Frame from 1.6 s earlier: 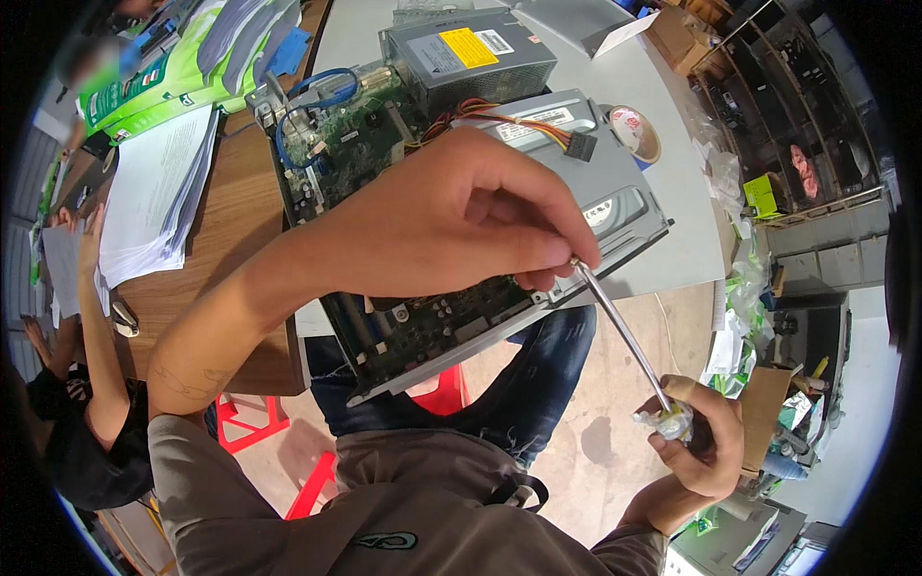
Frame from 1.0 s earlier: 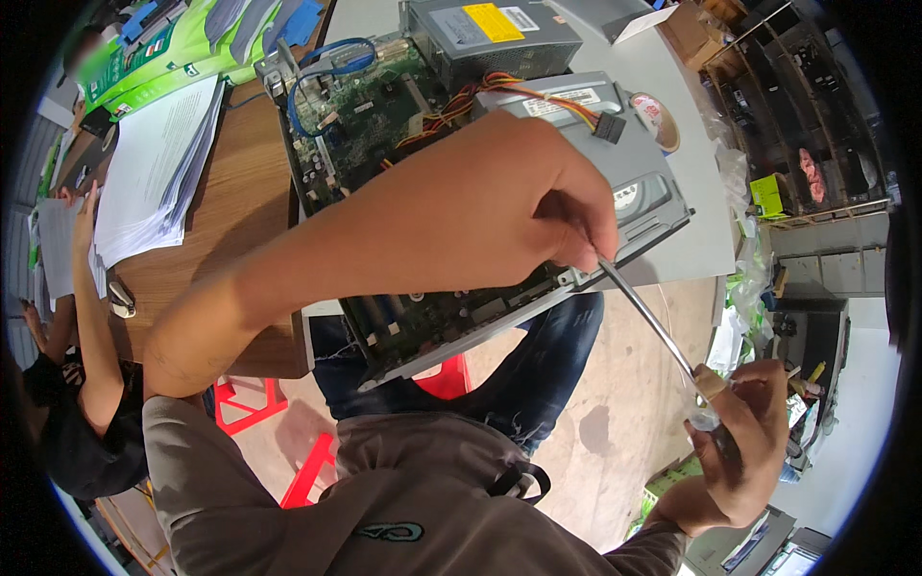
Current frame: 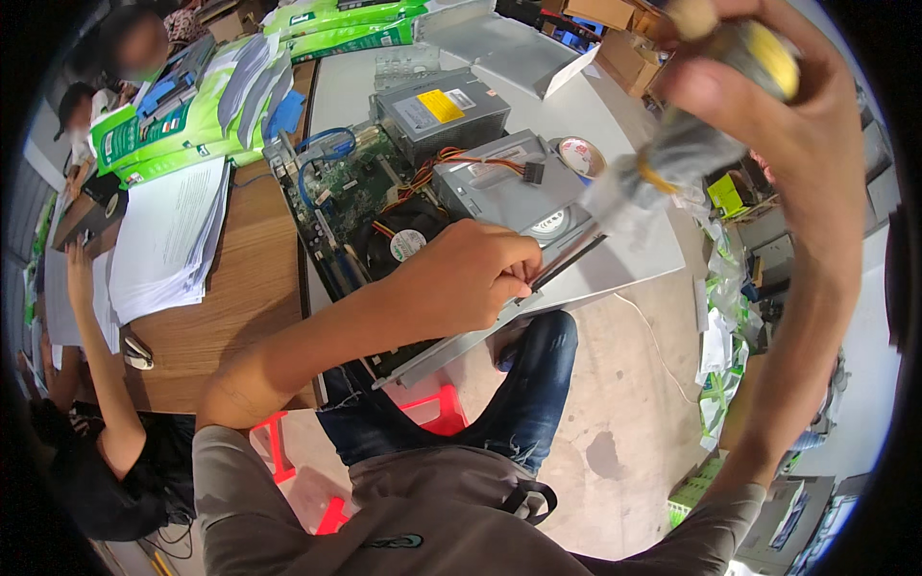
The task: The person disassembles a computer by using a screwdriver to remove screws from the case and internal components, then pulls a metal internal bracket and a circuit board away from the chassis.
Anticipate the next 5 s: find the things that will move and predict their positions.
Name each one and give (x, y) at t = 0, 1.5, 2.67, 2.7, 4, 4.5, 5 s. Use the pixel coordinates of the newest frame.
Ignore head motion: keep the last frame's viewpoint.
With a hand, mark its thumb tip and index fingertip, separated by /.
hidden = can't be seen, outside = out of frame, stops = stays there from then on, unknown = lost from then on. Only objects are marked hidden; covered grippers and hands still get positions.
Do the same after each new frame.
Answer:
left hand: (524, 290)/(526, 279) (441, 284)/(457, 266) (431, 275)/(443, 248) (433, 276)/(445, 249) (436, 261)/(441, 218) (443, 268)/(448, 240) (481, 291)/(486, 271)
right hand: (637, 168)/(661, 53) (421, 358)/(355, 178) (404, 411)/(390, 240) (390, 410)/(344, 247) (372, 297)/(344, 90) (394, 268)/(386, 84) (480, 228)/(501, 97)

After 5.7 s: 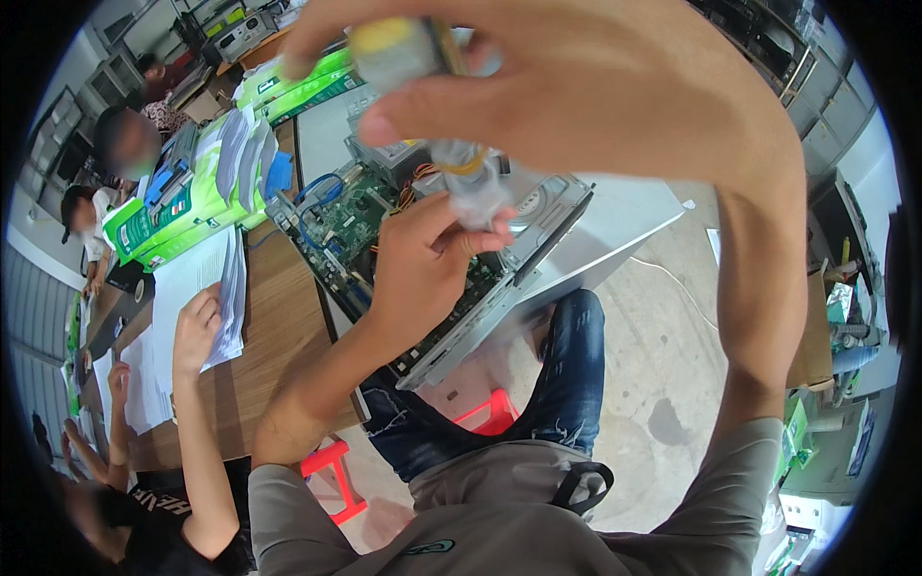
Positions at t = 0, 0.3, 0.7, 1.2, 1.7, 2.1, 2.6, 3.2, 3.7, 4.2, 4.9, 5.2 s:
screwdriver with plastic-wrapped yellow handle: (468, 176) (514, 153) (468, 200) (425, 159) (381, 119) (348, 90) hidden hidden (291, 120) (468, 170) (521, 174) (507, 171)
left hand: (491, 231)/(502, 208) (498, 217)/(518, 205) (492, 262)/(501, 248) (447, 284)/(456, 267) (457, 241)/(459, 233) (490, 239)/(491, 233) (451, 271)/(467, 260) (442, 254)/(441, 247) (458, 245)/(452, 231) (499, 227)/(500, 232) (521, 234)/(533, 239) (512, 225)/(524, 235)
right hand: (414, 209)/(407, 115) (421, 218)/(414, 126) (431, 227)/(428, 131) (310, 264)/(284, 166) (333, 213)/(324, 126) (382, 168)/(384, 91) (459, 150)/(466, 82) (461, 149)/(468, 83) (471, 141)/(483, 78) (506, 117)/(516, 58) outside/(621, 30) outside/(525, 13)

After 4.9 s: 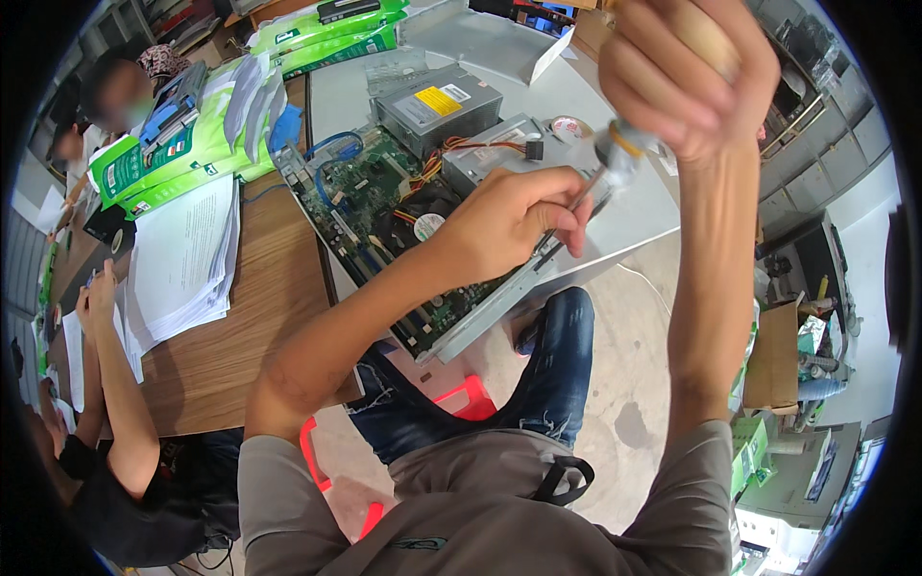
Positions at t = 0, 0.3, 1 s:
right hand: outside/(748, 77) outside/(689, 34) outside/(723, 37)

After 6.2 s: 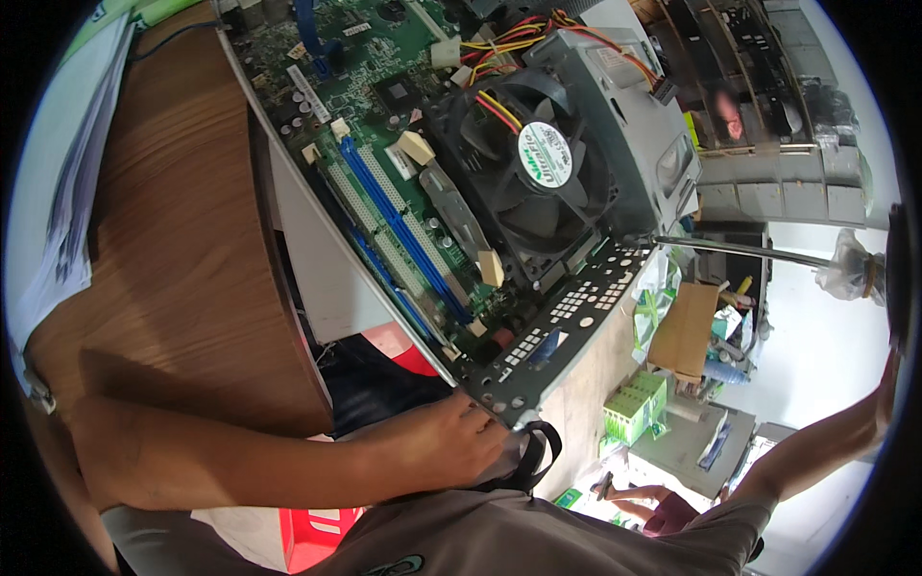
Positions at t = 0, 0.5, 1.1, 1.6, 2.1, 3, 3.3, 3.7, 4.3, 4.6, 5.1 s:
screwdriver with plastic-wrapped yellow handle: hidden (843, 290) (852, 288) (853, 287) (841, 265) (799, 207) (803, 230) (855, 220) (847, 264) (853, 263) (850, 271)
open desktop computer case: (497, 144) (497, 144) (497, 144) (497, 144) (497, 144) (497, 144) (497, 144) (497, 144) (497, 144) (440, 91) (424, 92)
left hand: (462, 445)/(479, 429) (432, 443)/(442, 421) (425, 442)/(436, 417) (418, 441)/(424, 420) (415, 429)/(424, 408) (402, 407)/(421, 387) (413, 412)/(432, 399) (435, 422)/(462, 413) (519, 374)/(587, 334) (514, 385)/(548, 304) (494, 354)/(519, 304)

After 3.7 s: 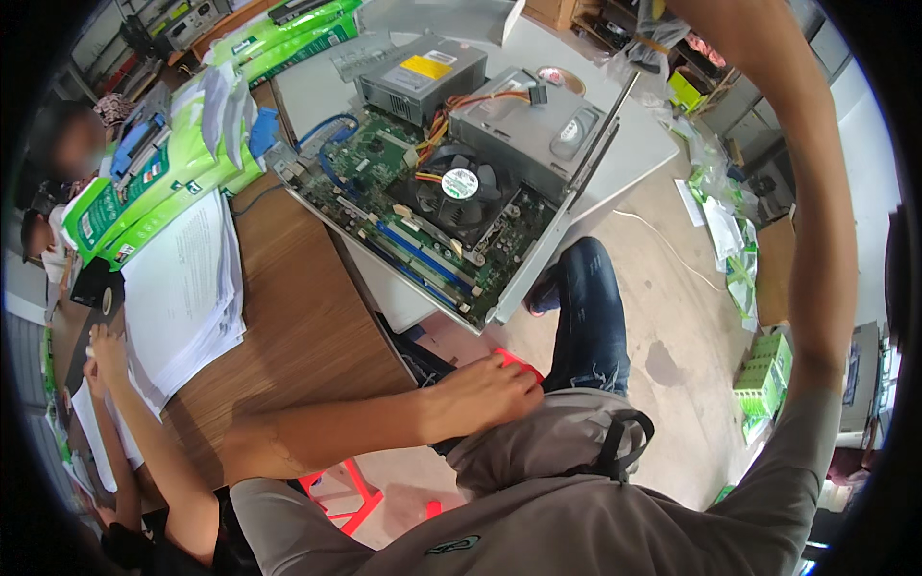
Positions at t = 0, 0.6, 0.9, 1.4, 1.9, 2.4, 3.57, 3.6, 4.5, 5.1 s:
screwdriver with plastic-wrapped yellow handle: (648, 52) (663, 85) (653, 80) (654, 88) (664, 86) (686, 75) (619, 141) (616, 141) (608, 131) (620, 125)
perforated metal drive bracket: (360, 55) (360, 55) (360, 55) (360, 55) (360, 55) (360, 55) (360, 56) (355, 53) (262, 167) (331, 337)
left hand: (512, 404)/(533, 392) (484, 296)/(492, 252) (513, 322)/(502, 259) (498, 310)/(496, 271) (494, 310)/(493, 273) (498, 307)/(496, 270) (336, 74)/(337, 61) (334, 72)/(334, 60) (218, 273)/(218, 257) (293, 408)/(295, 364)
right hand: outside outside outside/(678, 0) (672, 19)/outside (682, 24)/outside (732, 25)/outside (610, 85)/(610, 84) (610, 85)/(610, 84) (618, 87)/(614, 85) (619, 87)/(617, 80)

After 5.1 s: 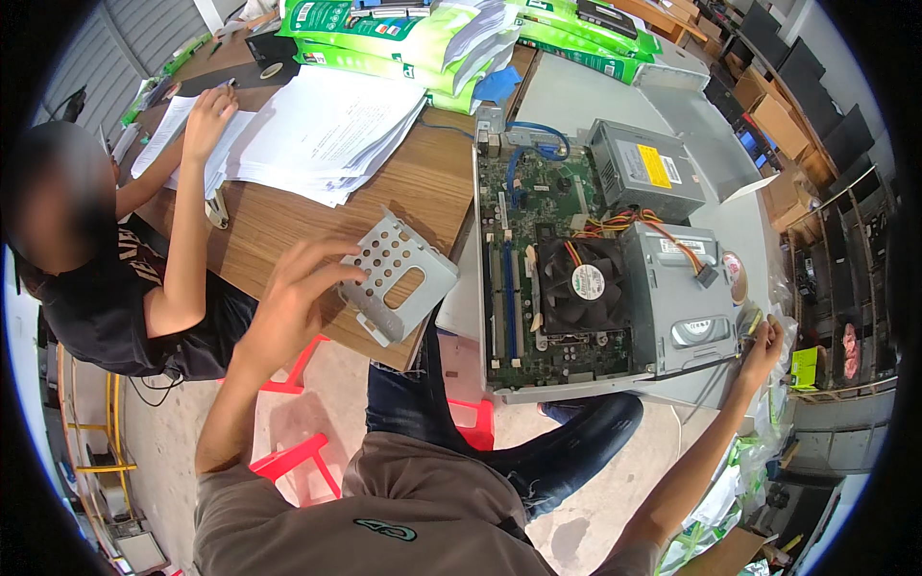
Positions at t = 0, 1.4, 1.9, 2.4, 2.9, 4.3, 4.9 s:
screwdriver with plastic-wrapped yellow handle: (739, 350) (742, 351) (733, 358) (736, 361) (742, 345) (656, 466) (661, 426)
blue SATA cable: (530, 141) (626, 216) (546, 56) (576, 82) (619, 189) (578, 204) (578, 204)
left hand: (319, 287)/(355, 264) (562, 291)/(587, 293) (532, 56)/(543, 95) (559, 91)/(565, 95) (602, 189)/(586, 182) (497, 405)/(493, 384) (526, 428)/(528, 416)
right hand: (767, 322)/(771, 315) (767, 329)/(771, 322) (767, 329)/(769, 323) (765, 326)/(767, 320) (768, 327)/(770, 320) (699, 426)/(727, 406) (691, 384)/(738, 367)

